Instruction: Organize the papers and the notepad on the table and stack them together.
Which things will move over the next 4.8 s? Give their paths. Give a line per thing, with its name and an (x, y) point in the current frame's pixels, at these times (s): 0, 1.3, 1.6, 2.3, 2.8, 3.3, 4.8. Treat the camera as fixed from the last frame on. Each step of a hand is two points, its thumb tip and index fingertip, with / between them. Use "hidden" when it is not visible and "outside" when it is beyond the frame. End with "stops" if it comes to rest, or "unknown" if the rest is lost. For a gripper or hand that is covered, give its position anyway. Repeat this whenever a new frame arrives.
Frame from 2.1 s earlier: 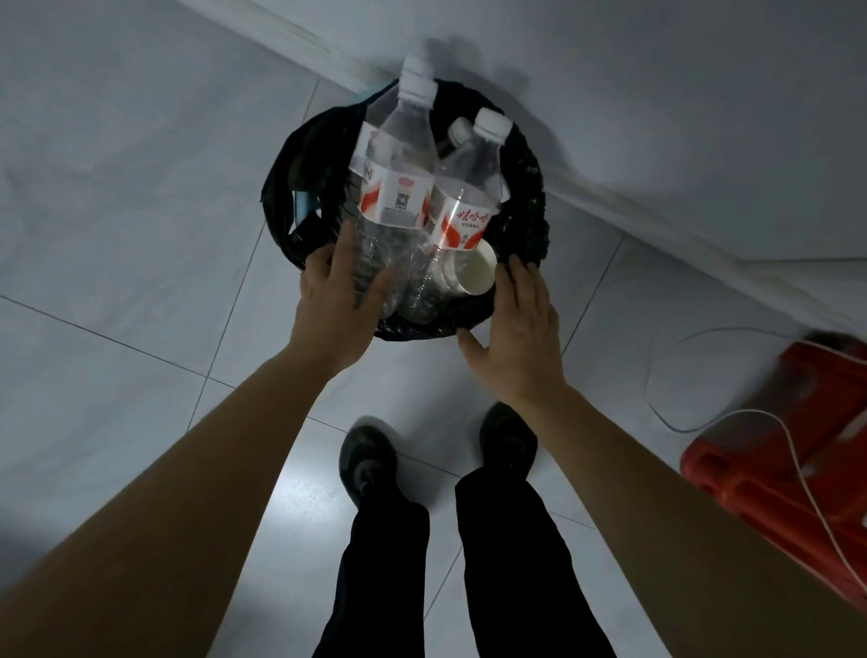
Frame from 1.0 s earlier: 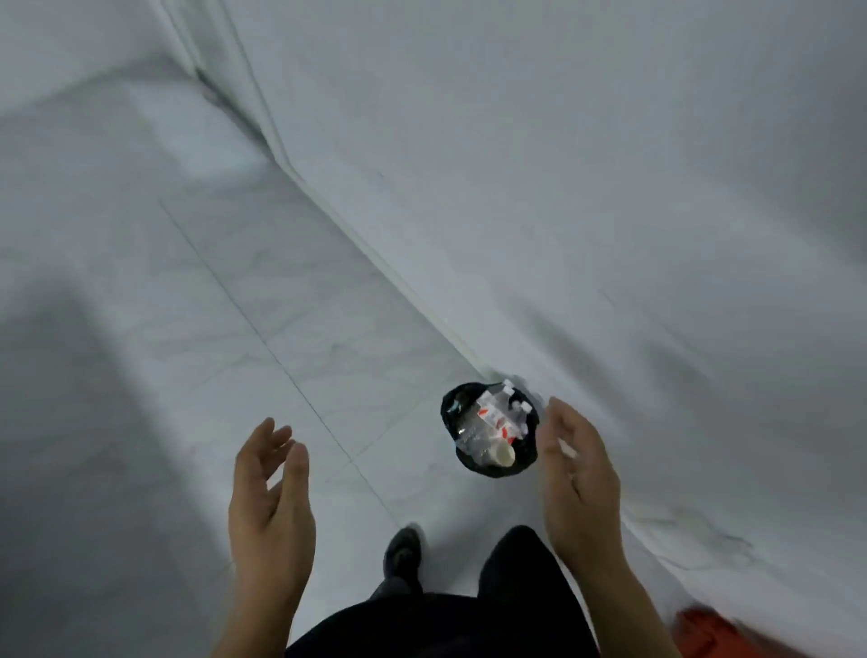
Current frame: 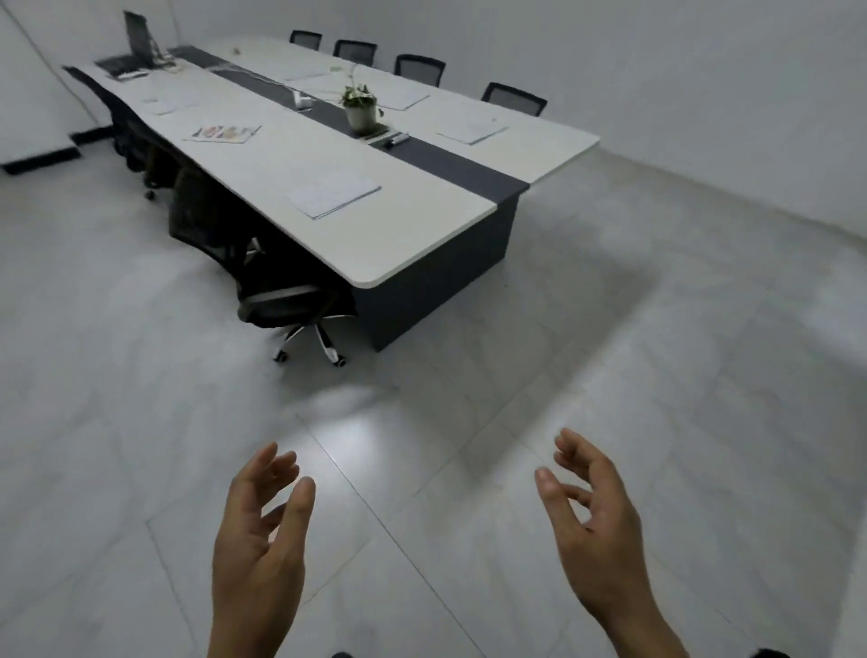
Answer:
left hand: (307, 490)/(284, 446) outside outside outside outside (66, 41)/(69, 37) (144, 93)/(148, 92)
right hand: (542, 476)/(559, 434) (37, 180)/(37, 162) outside/(8, 129) (8, 79)/(17, 72) (29, 56)/(39, 53) (103, 56)/(112, 54) (147, 98)/(155, 102)

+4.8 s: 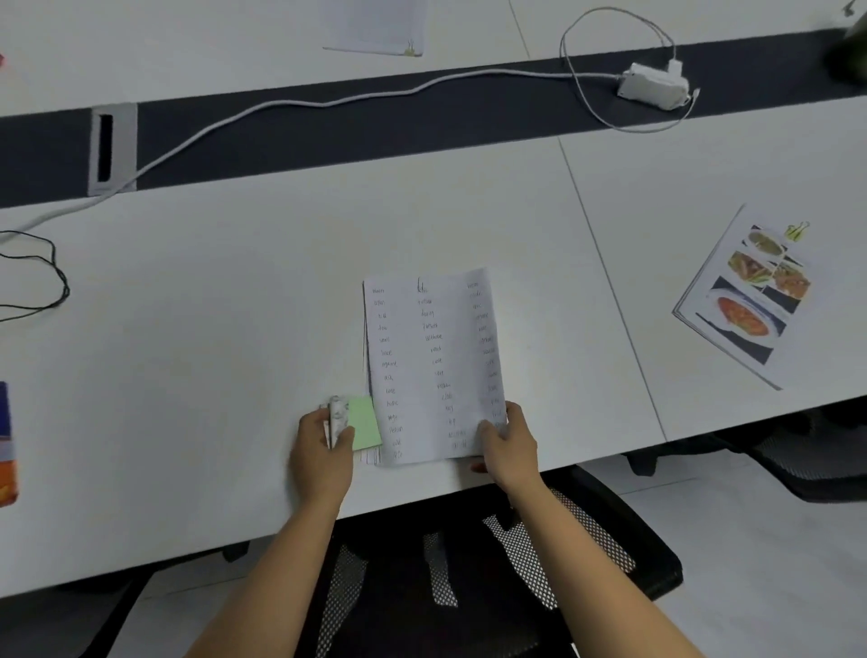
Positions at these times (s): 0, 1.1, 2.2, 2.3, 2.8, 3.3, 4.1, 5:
paper-clipped sheets with dense handwritten word columns: (433, 366) outside outside outside outside outside outside outside
small green notepad with patterned white backing: (352, 422) (729, 527) outside outside outside outside outside outside
left hand: (352, 429)/(332, 415) (698, 528)/(722, 493) outside outside outside outside outside outside
right hand: (489, 425)/(491, 406) outside outside outside outside outside outside outside

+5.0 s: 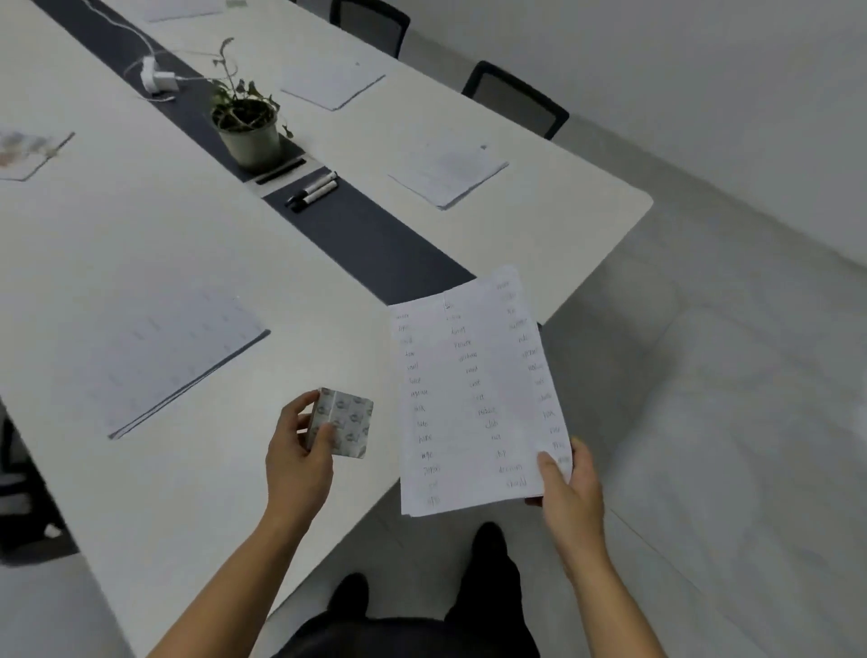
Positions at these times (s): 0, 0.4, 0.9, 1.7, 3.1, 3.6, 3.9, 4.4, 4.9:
paper-clipped sheets with dense handwritten word columns: (474, 393) (394, 375) (374, 385) (403, 382) stops
small green notepad with patterned white backing: (340, 422) (335, 472) (313, 504) (314, 487) (325, 479) stops
left hand: (328, 425)/(321, 393) (322, 481)/(306, 451) (301, 514)/(283, 487) (292, 490)/(288, 466) outside outside unknown
right hand: (545, 455)/(548, 437) (468, 384)/(466, 375) (418, 401)/(427, 366) (386, 463)/(382, 415) (412, 459)/(408, 414) outside outside outside outside

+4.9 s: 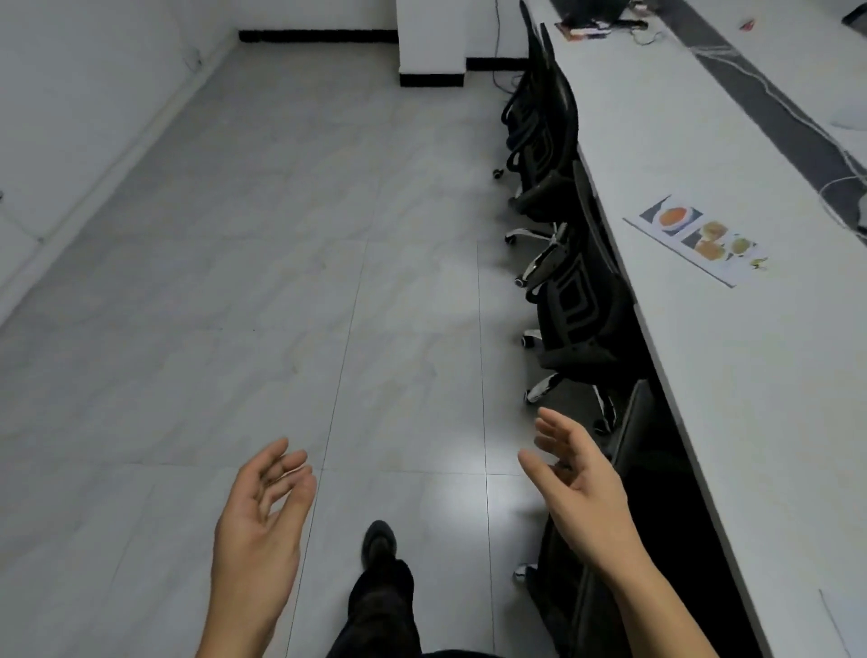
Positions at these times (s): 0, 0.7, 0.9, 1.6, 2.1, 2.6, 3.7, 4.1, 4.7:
food photo printouts with yellow binder clip: (696, 239) (696, 239) (696, 239) (691, 237) (692, 243) (740, 275) (828, 355) (827, 351) outside
paper-clipped sheets with widely spaced handwritten words: (848, 624) (848, 624) (848, 624) (848, 624) (848, 624) (848, 624) (786, 581) (786, 632) outside
left hand: (307, 476)/(289, 439) (603, 200)/(616, 180) (659, 163)/(671, 148) (682, 217)/(692, 207) (686, 233)/(673, 234) (730, 274)/(734, 267) (804, 358)/(820, 346) (852, 331)/outside outside
right hand: (525, 453)/(538, 409) (689, 287)/(722, 279) (741, 258)/(775, 250) (697, 253)/(723, 267) (731, 253)/(764, 263) (834, 480)/(862, 527) (746, 578)/(758, 579) (693, 528)/(706, 535) outside

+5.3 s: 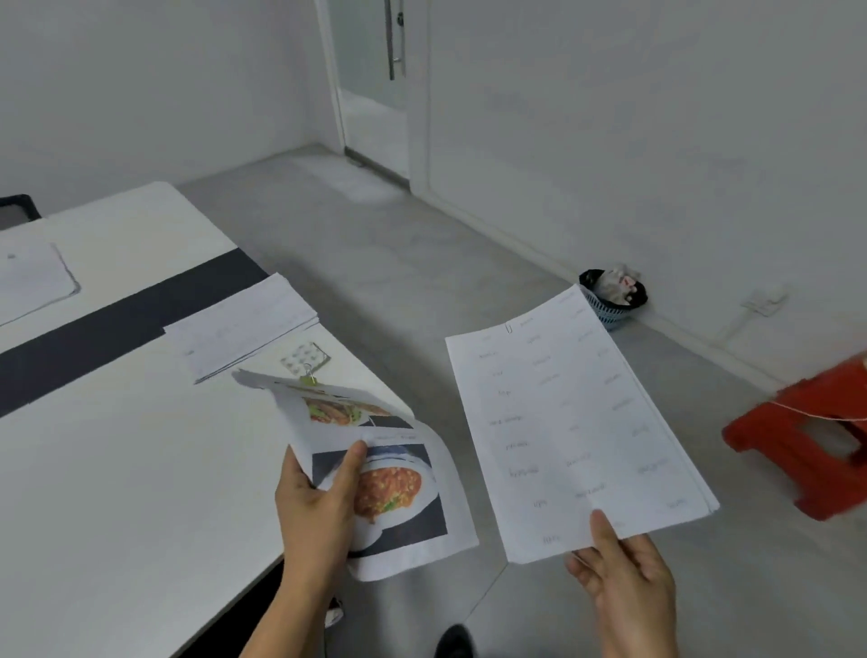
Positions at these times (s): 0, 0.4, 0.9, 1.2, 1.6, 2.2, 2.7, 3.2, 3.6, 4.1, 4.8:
paper-clipped sheets with dense handwritten word columns: (241, 327) (241, 327) (241, 327) (241, 327) (241, 327) (241, 327) (241, 327) (158, 309) (172, 255) (171, 172) (171, 172)
food photo printouts with yellow binder clip: (368, 468) (396, 294) (365, 262) (318, 265) (208, 278) (245, 309) (245, 342) (232, 349) (233, 351) (248, 337) (137, 375)
paper-clipped sheets with widely spaced handwritten words: (572, 427) (540, 277) (418, 198) (350, 206) (277, 197) (241, 250) (214, 273) (227, 279) (249, 269) (247, 262) (212, 342)
left hand: (361, 448)/(340, 426) (402, 270)/(381, 256) (362, 220)/(337, 221) (302, 229)/(281, 234) (209, 252)/(199, 272) (282, 314)/(273, 320) (292, 326)/(287, 342) (261, 322)/(267, 360) (260, 344)/(264, 360) (267, 348)/(264, 360) (206, 383)/(221, 413)
right hand: (596, 518)/(591, 503) (561, 315)/(561, 307) (453, 204)/(447, 205) (385, 205)/(380, 207) (312, 188)/(305, 190) (274, 230)/(271, 236) (255, 252)/(253, 257) (263, 259)/(260, 265) (287, 256)/(285, 263) (283, 251)/(282, 260) (234, 297)/(227, 304)

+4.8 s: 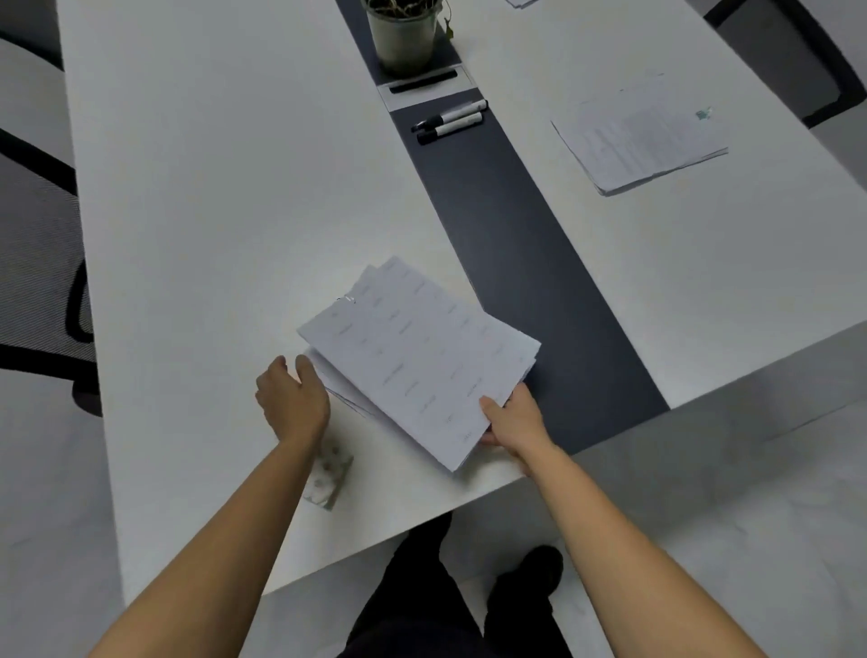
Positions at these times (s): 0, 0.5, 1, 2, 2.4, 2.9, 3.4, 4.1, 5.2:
paper-clipped sheets with dense handwritten word columns: (339, 385) (405, 371) hidden hidden hidden hidden hidden hidden hidden
food photo printouts with yellow binder clip: (363, 277) (389, 281) hidden hidden hidden hidden hidden hidden hidden
paper-clipped sheets with widely spaced handwritten words: (420, 360) (448, 372) (446, 406) hidden hidden hidden hidden hidden hidden
left hand: (295, 357)/(283, 367) (383, 347)/(362, 318) (380, 367)/(367, 314) outside outside outside outside outside outside
right hand: (484, 399)/(487, 387) (501, 430)/(511, 405) (483, 490)/(493, 464) outside outside outside outside outside outside

